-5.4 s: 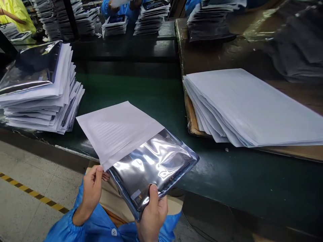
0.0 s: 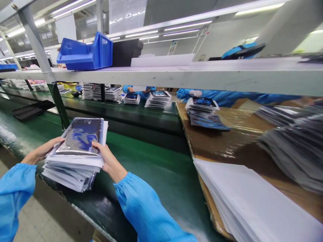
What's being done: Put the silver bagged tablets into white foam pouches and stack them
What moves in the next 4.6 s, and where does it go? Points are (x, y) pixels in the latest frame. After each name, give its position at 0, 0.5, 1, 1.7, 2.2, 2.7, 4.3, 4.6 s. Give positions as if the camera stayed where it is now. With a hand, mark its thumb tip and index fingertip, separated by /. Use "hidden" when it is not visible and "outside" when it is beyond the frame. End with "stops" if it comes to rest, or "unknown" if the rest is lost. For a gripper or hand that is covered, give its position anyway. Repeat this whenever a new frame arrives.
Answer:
stack of bagged tablets and foam pouches: (82, 147) (96, 154) (212, 210) (125, 192) (128, 200) (128, 195) (122, 160) (122, 160)
silver bagged tablet: (82, 136) (98, 146) (230, 211) (144, 192) (148, 194) (149, 191) hidden hidden
left hand: (66, 139)/(69, 145) (83, 155)/(82, 149) (195, 213)/(167, 177) (125, 194)/(119, 181) (131, 201)/(122, 178) (129, 198)/(117, 176) unknown

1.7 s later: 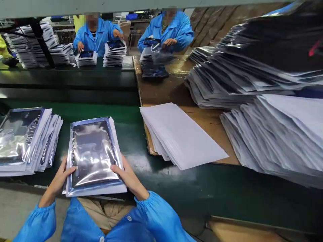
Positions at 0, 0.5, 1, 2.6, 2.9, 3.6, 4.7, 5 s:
stack of bagged tablets and foam pouches: (94, 158) (96, 163) (96, 159) (87, 136) stops
silver bagged tablet: (92, 155) (94, 156) (95, 152) hidden hidden (126, 210) (133, 185) (134, 186)
white foam pouch: hidden hidden hidden hidden (101, 140) (96, 141) (99, 149) (98, 156)
left hand: (75, 164)/(74, 154) (81, 167)/(72, 152) (80, 165)/(71, 151) unknown
right hand: (110, 164)/(111, 151) (115, 163)/(118, 165) (109, 155)/(113, 151) unknown

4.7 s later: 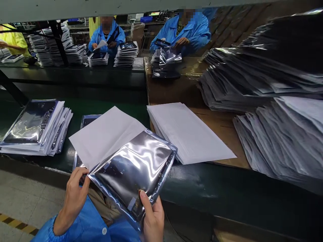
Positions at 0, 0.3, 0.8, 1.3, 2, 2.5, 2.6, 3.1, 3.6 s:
silver bagged tablet: (134, 171) (135, 172) (139, 185) outside outside outside outside hidden hidden
white foam pouch: (105, 136) (103, 142) (104, 151) (162, 216) (147, 229) (150, 225) (151, 223) (151, 221) hidden
left hand: (87, 175)/(90, 175) (95, 183)/(97, 185) (80, 176)/(81, 169) (134, 211)/(131, 208) (124, 211)/(124, 219) (128, 224)/(129, 205) (129, 222)/(126, 211) (134, 220)/(131, 215) (169, 218)/(179, 206)
right hand: (143, 190)/(143, 182) (138, 187)/(140, 180) (120, 241)/(129, 209) outside outside outside outside outside unknown

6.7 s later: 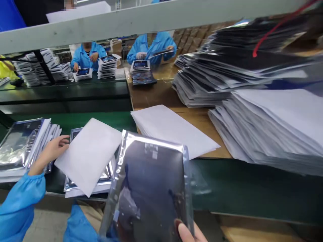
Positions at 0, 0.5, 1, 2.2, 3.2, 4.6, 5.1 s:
silver bagged tablet: hidden hidden (130, 191) (130, 180) outside outside outside
white foam pouch: (90, 155) (90, 148) (92, 149) (92, 155) (177, 236) outside (153, 239)
left hand: (70, 144)/(69, 137) (87, 163)/(92, 156) (81, 184)/(99, 168) (85, 200)/(85, 209) (140, 229)/(135, 222) (131, 238)/(126, 216) (127, 237)/(123, 213)

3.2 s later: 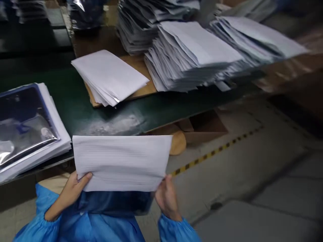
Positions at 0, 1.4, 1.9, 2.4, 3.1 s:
silver bagged tablet: (116, 202) (108, 200) (112, 198) (110, 200) hidden
white foam pouch: (121, 163) (111, 178) (113, 175) (112, 179) (109, 186)
left hand: (91, 174)/(91, 171) (94, 185)/(91, 173) (92, 186)/(88, 172) (87, 194)/(87, 175) (95, 169)/(95, 171)
right hand: (168, 173)/(155, 168) (132, 197)/(135, 186) (139, 193)/(141, 188) (142, 196)/(134, 190) (132, 181)/(131, 181)

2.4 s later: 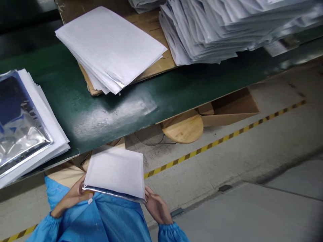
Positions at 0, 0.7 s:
white foam pouch: (116, 173) (113, 179)
left hand: (90, 192)/(90, 169) (97, 164)/(99, 164)
right hand: (148, 189)/(140, 181) (137, 172)/(136, 171)

